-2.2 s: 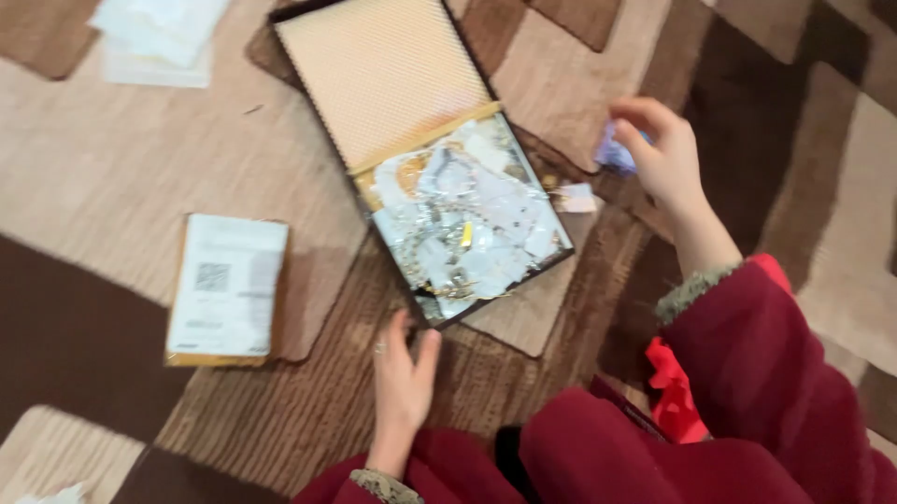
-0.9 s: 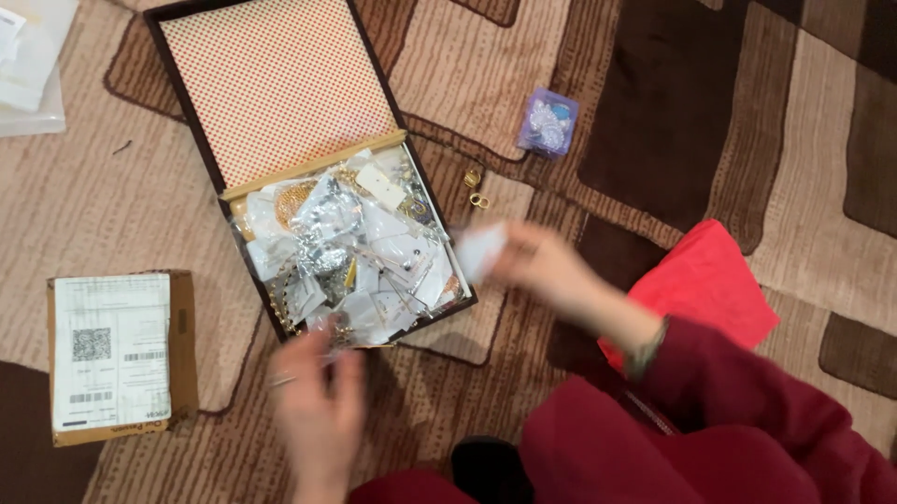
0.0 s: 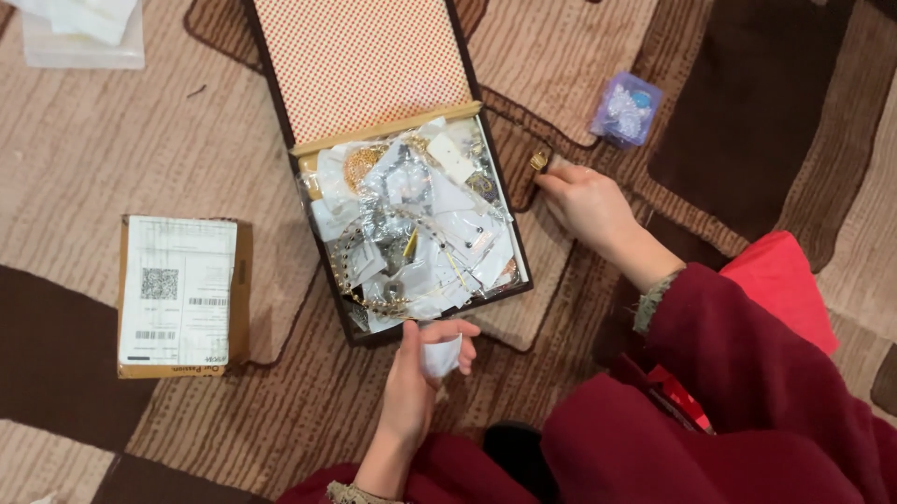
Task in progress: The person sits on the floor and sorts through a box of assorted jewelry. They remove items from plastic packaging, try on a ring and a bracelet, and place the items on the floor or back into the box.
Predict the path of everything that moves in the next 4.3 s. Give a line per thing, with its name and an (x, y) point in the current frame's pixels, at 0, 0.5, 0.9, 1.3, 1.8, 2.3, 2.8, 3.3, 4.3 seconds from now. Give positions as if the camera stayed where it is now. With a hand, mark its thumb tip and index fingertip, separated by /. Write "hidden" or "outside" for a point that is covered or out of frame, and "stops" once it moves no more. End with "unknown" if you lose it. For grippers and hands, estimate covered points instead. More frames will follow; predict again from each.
wide gold ring: (538, 161) (538, 161) (538, 161) (538, 161) (538, 161) (538, 161) (538, 161) (548, 233) (569, 401)
small gold hoop: hidden hidden (569, 193) (529, 241) (436, 352) (435, 346) (437, 346) hidden hidden
left hand: (409, 321)/(477, 336) (403, 329)/(472, 336) (404, 327)/(473, 335) (402, 326)/(471, 333) (411, 326)/(476, 329) (420, 332)/(477, 346) (421, 333)/(478, 331) (452, 336)/(482, 329) (465, 352)/(480, 344)
right hand: (547, 195)/(538, 177) (554, 203)/(552, 189) (571, 202)/(567, 187) (566, 207)/(564, 198) (450, 359)/(442, 340) (454, 350)/(439, 332) (456, 348)/(440, 329) (548, 191)/(529, 156) (580, 406)/(572, 385)

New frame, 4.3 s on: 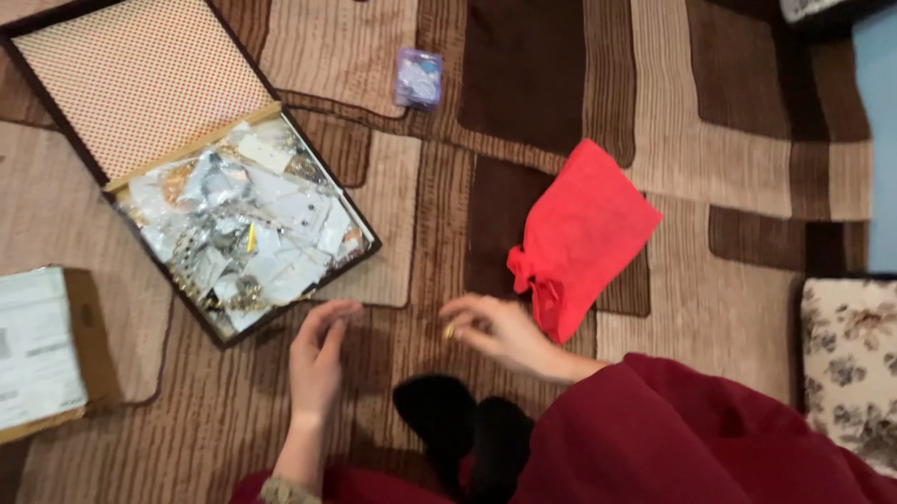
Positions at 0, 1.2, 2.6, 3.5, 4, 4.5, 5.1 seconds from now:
wide gold ring: (448, 330) (400, 383) (368, 431) (342, 375) (364, 373) (371, 391) (386, 389)
left hand: (339, 319)/(351, 308) (384, 401)/(378, 394) (406, 484)/(446, 391) (358, 349)/(349, 308) (373, 350)/(363, 308) (361, 367)/(371, 317) (364, 369)/(375, 326)
right hand: (455, 330)/(443, 315) (403, 361)/(398, 368) (381, 442)/(363, 408) (356, 398)/(347, 365) (374, 378)/(361, 364) (393, 307)/(365, 287) (365, 392)/(353, 281)

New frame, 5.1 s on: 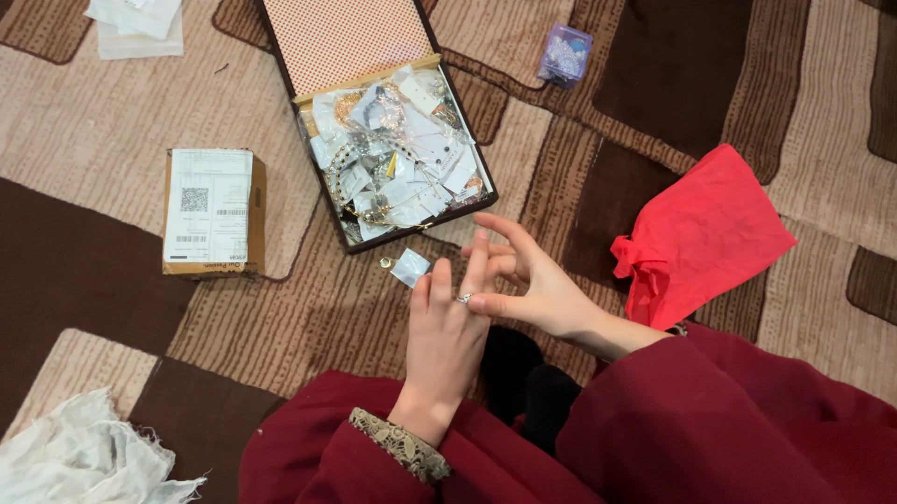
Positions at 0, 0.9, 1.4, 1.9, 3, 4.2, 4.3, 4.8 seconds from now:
wide gold ring: (491, 312) (503, 324) (484, 250) hidden (466, 255) stops
small gold hoop: (385, 262) (385, 262) (385, 262) hidden (526, 331) (500, 328) (500, 331) (498, 335)
left hand: (469, 292)/(487, 257) (532, 377)/(533, 315) (442, 308)/(457, 263) (396, 276)/(383, 274) (521, 341)/(511, 322) (507, 342)/(497, 324) (512, 345)/(500, 333) (516, 346)/(502, 339)
right hand: (468, 309)/(476, 214) (495, 330)/(478, 321) (484, 259)/(468, 243) (478, 260)/(458, 238) (527, 323)/(524, 305) (521, 318)/(524, 299) (519, 322)/(521, 305) (517, 327)/(516, 315)

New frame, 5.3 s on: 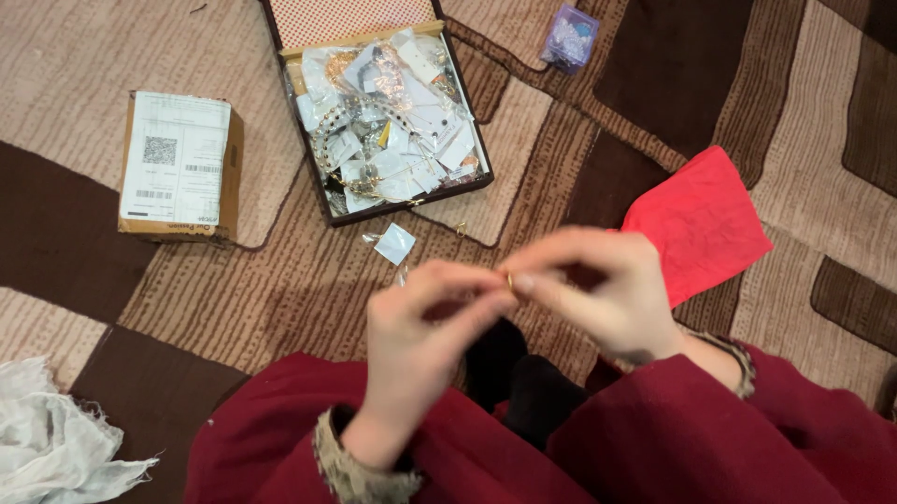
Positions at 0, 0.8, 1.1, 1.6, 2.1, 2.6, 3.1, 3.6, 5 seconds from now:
small white plastic packet: (395, 244) (395, 244) (391, 256) (407, 253) (416, 219) (414, 214) (414, 218) (438, 227) (463, 240)
small gold hoop: (510, 281) hidden hidden hidden (434, 217) (436, 217) hidden hidden hidden
left hand: (509, 298)/(503, 287) (397, 257)/(386, 235) (408, 287)/(362, 261) (414, 270)/(406, 259) (434, 238)/(418, 235) (440, 245)/(431, 214) (445, 242)/(442, 211) (443, 231)/(443, 219) (451, 235)/(436, 235)
right hand: (513, 282)/(506, 270) (442, 243)/(436, 232) (450, 240)/(434, 236) (434, 239)/(430, 239) (450, 207)/(452, 205) (440, 216)/(441, 212) (441, 227)/(430, 222) (455, 228)/(448, 217) (463, 246)/(471, 226)

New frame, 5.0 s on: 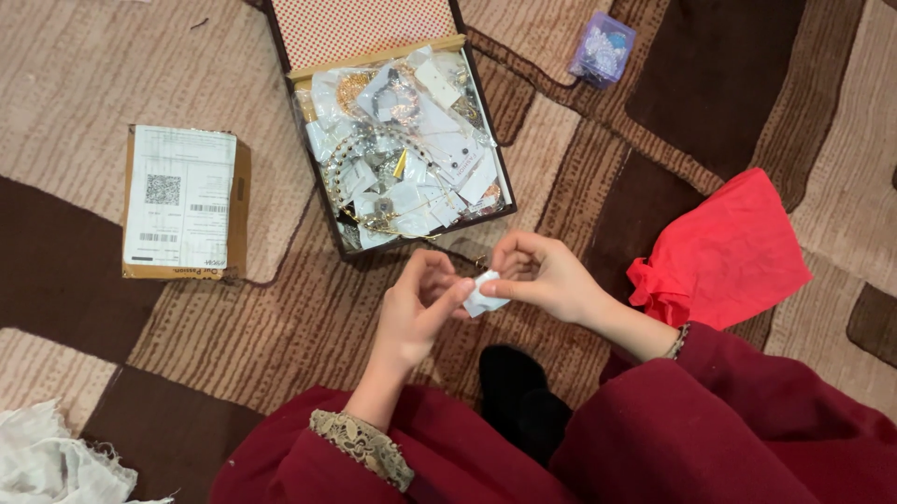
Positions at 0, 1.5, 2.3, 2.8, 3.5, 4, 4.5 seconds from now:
small white plastic packet: (485, 294) (491, 314) (506, 262) (545, 202) stops
packaged black bracelet and necklace set: (419, 123) (419, 123) (419, 123) (419, 123) (419, 123) (442, 100) (466, 164)
left hand: (470, 282)/(454, 276) (477, 310)/(483, 318) (458, 294)/(459, 279) (455, 294)/(453, 276) (454, 289)/(457, 273) (458, 283)/(461, 270) (346, 229)/(385, 210)
right hand: (483, 291)/(491, 266) (482, 302)/(478, 290) (517, 248)/(507, 242) (560, 196)/(560, 181) (493, 151)/(493, 125) (484, 117)/(489, 100) (526, 150)/(523, 133)

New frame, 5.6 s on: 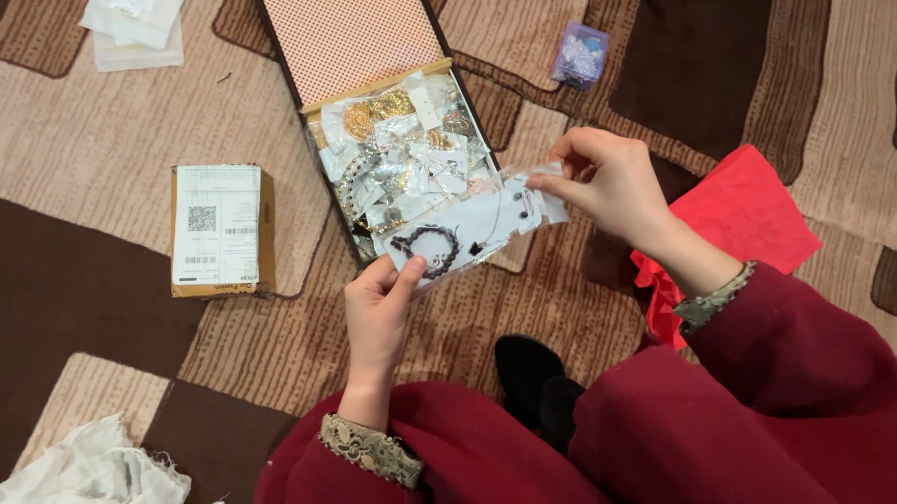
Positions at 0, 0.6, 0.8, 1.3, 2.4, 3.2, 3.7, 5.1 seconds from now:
packaged black bracelet and necklace set: (472, 227) (467, 218) (464, 207) (453, 218) (451, 228) (459, 224) (462, 218) (478, 219)
left hand: (418, 261)/(410, 292) (395, 256)/(406, 255) (383, 247)/(380, 219) (425, 263)/(425, 263) (481, 291)/(493, 285) (395, 250)/(342, 231) (394, 254)/(393, 242) (421, 263)/(369, 253)
right hand: (533, 182)/(555, 168) (531, 187)/(528, 172) (532, 179)/(526, 170) (522, 195)/(519, 190) (521, 209)/(521, 204) (531, 204)/(529, 198) (543, 182)/(545, 180) (525, 204)/(528, 179)

